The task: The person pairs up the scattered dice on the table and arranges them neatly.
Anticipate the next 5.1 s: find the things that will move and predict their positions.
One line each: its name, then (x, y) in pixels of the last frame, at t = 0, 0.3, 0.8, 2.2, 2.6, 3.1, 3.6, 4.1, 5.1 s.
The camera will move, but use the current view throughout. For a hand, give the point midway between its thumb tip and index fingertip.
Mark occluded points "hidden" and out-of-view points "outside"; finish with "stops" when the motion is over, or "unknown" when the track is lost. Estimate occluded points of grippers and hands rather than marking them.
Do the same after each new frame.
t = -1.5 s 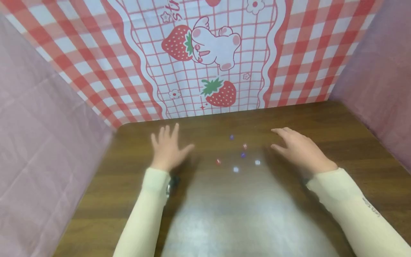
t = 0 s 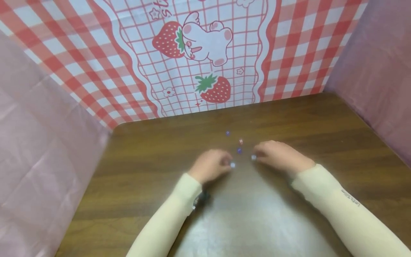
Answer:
white die: (232, 165) (233, 165) (233, 166) (227, 176) (228, 181) stops
white die: (254, 157) (254, 159) (254, 161) (248, 175) (246, 179) stops
left hand: (236, 163) (238, 165) (238, 166) (231, 177) (234, 182) (235, 184) (222, 167) (215, 154) (219, 158)
right hand: (257, 159) (257, 160) (256, 161) (251, 176) (250, 179) (248, 180) (252, 170) (251, 150) (242, 150)

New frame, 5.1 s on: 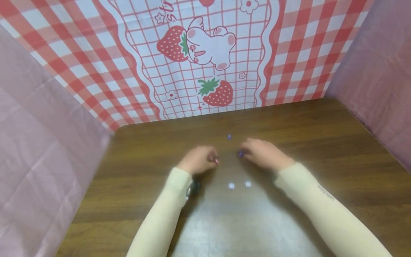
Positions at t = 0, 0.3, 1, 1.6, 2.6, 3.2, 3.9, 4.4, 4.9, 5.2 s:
red die: (216, 161) (217, 161) (217, 160) (217, 158) (216, 155) (215, 154) (214, 152) (216, 151) (216, 154) (219, 156)
red die: (242, 146) (242, 146) (243, 145) (249, 146) (253, 149) (254, 148) (254, 148) (254, 150) (254, 151) (253, 153)
left hand: (221, 161) (222, 161) (222, 161) (223, 159) (221, 157) (221, 156) (220, 153) (221, 152) (222, 155) (225, 157)
right hand: (244, 153) (245, 149) (245, 146) (252, 148) (254, 151) (254, 150) (255, 151) (256, 152) stops

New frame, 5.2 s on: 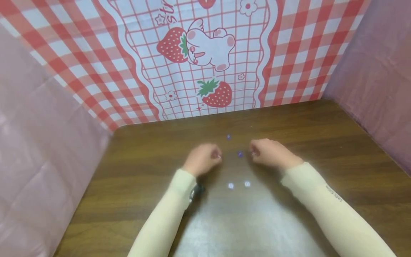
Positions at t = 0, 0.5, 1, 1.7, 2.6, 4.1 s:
red die: (219, 156) (227, 158) (232, 161) (235, 161) stops
red die: (252, 153) (250, 156) (246, 160) (239, 160) stops
left hand: (225, 157) (232, 159) (236, 162) (240, 160) (235, 164) (239, 186)
right hand: (255, 156) (252, 158) (248, 161) (242, 162) (244, 162) (249, 183)

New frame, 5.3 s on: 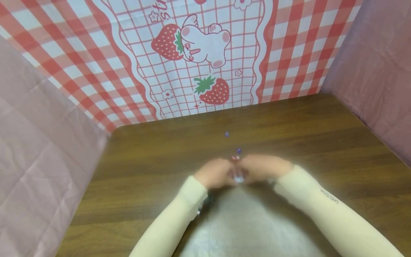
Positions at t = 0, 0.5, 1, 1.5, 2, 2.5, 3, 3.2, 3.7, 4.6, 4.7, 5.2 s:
blue die: (227, 134) (227, 134) (227, 134) hidden hidden hidden (221, 144) (221, 144) (223, 146) stops
blue die: (239, 151) (239, 151) (239, 151) (240, 150) (241, 149) (243, 145) stops
left hand: (243, 180) (238, 179) (228, 142) (230, 139) (225, 142) (227, 146) (226, 146) (226, 146) (229, 147) stops
right hand: (239, 178) (251, 176) (247, 147) (239, 153) (243, 151) (247, 147) (249, 146) (250, 146) (250, 144) (249, 145) stops

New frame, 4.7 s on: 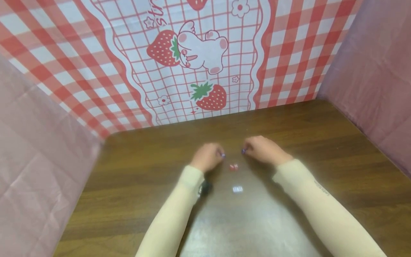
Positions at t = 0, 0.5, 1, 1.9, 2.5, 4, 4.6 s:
blue die: (244, 151) (242, 151) (242, 151) (237, 150) (227, 151) stops
left hand: (227, 155) (227, 155) (227, 156) (228, 154) (227, 151) (223, 165) (232, 166)
right hand: (247, 151) (245, 152) (246, 151) (241, 151) (231, 151) (240, 167) (235, 167)

